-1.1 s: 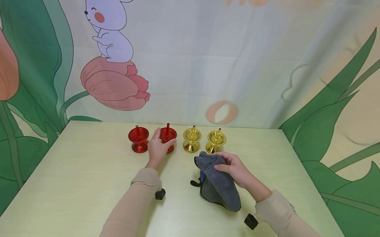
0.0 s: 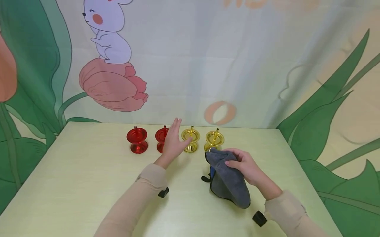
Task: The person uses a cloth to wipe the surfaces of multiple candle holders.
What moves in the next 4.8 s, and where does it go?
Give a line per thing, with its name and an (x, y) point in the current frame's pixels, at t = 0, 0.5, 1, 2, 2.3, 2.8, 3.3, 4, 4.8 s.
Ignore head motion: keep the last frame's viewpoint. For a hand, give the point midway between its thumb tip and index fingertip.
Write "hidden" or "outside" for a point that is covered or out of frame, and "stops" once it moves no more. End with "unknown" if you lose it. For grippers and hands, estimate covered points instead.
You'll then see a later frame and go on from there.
gray cleaning cloth: (227, 179) (231, 179) (231, 180) (228, 177) (227, 173) (224, 170) (223, 176) (222, 179) (220, 169)
gold candle holder: (191, 139) (191, 139) (192, 139) (194, 149) (197, 154) (202, 159) (201, 158) (200, 160) (198, 160)
left hand: (187, 127) (191, 132) (191, 134) (195, 145) (197, 150) (201, 153) (204, 153) (205, 156) (203, 156)
right hand: (220, 154) (224, 154) (224, 155) (224, 149) (224, 146) (217, 145) (216, 147) (221, 150) (212, 151)

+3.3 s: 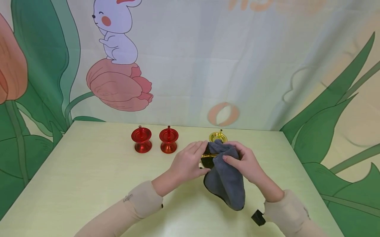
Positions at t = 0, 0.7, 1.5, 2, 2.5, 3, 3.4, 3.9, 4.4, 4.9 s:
gray cleaning cloth: (226, 176) (225, 179) (224, 169) (218, 167) (215, 165) (219, 177) (223, 186) stops
gold candle holder: (205, 158) (204, 160) (203, 160) (199, 160) (199, 162) (199, 163) (202, 164) (200, 163) (202, 165) (197, 167)
left hand: (208, 153) (209, 156) (206, 156) (204, 155) (206, 158) stops
right hand: (220, 148) (224, 151) (215, 151) (209, 160) (207, 165) (204, 162) (204, 161) (205, 162) (204, 160) (203, 165)

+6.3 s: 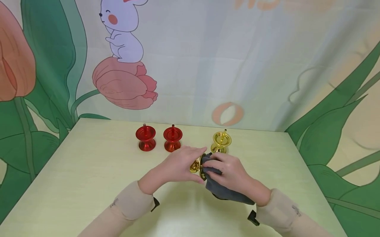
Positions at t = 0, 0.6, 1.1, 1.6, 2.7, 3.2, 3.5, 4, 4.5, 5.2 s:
gray cleaning cloth: (223, 188) (222, 184) (221, 184) (221, 183) (223, 179) (219, 180) (213, 178) (214, 181) (219, 181) (221, 183)
gold candle holder: (198, 167) (199, 163) (198, 163) (196, 163) (194, 159) (194, 159) (192, 158) (192, 159) (196, 164) (196, 166)
left hand: (204, 162) (204, 160) (203, 160) (201, 160) (198, 156) (200, 156) (199, 155) (199, 156) (203, 161) (201, 158)
right hand: (204, 165) (203, 161) (202, 160) (202, 159) (213, 148) (205, 159) (202, 160) (201, 160) (206, 153) (206, 154)

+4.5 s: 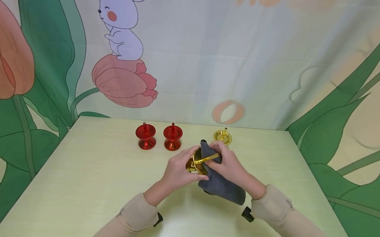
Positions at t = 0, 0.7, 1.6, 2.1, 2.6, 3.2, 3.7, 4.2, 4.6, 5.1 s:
left hand: (203, 160) (201, 157) (202, 154) (201, 150) (204, 153) stops

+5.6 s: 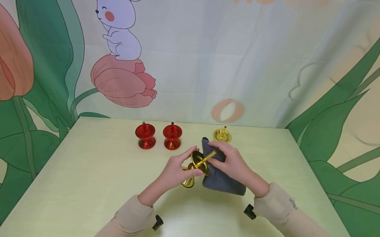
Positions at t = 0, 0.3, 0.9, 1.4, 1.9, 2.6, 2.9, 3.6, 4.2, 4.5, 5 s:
gray cleaning cloth: (220, 175) (216, 168) (210, 172) (204, 175) (204, 177) (209, 182) (211, 181) (212, 181) (214, 178) (216, 182) (216, 180)
gold candle holder: (196, 167) (191, 158) (190, 151) (187, 147) (190, 151) (194, 161) (196, 159) (199, 159) (198, 155) (198, 163) (201, 156)
left hand: (200, 155) (190, 144) (188, 139) (186, 138) (188, 143) (191, 144) (191, 142) (198, 147) (198, 147) (199, 149) (198, 145)
right hand: (207, 149) (213, 142) (208, 147) (200, 153) (198, 153) (201, 156) (204, 154) (204, 154) (205, 152) (205, 155) (208, 152)

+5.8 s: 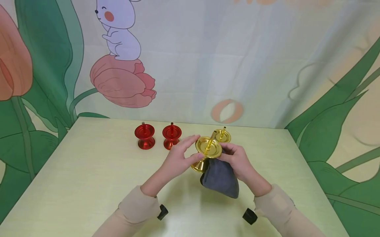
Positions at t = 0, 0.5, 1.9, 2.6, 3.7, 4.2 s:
gray cleaning cloth: (220, 176) (221, 176) (237, 179) (241, 181) hidden (243, 180)
gold candle holder: (206, 152) (207, 149) (201, 140) (198, 137) (198, 137) (203, 135)
left hand: (202, 143) (207, 143) (201, 134) (198, 131) (198, 133) (208, 125)
right hand: (212, 148) (213, 147) (229, 155) (233, 157) unknown

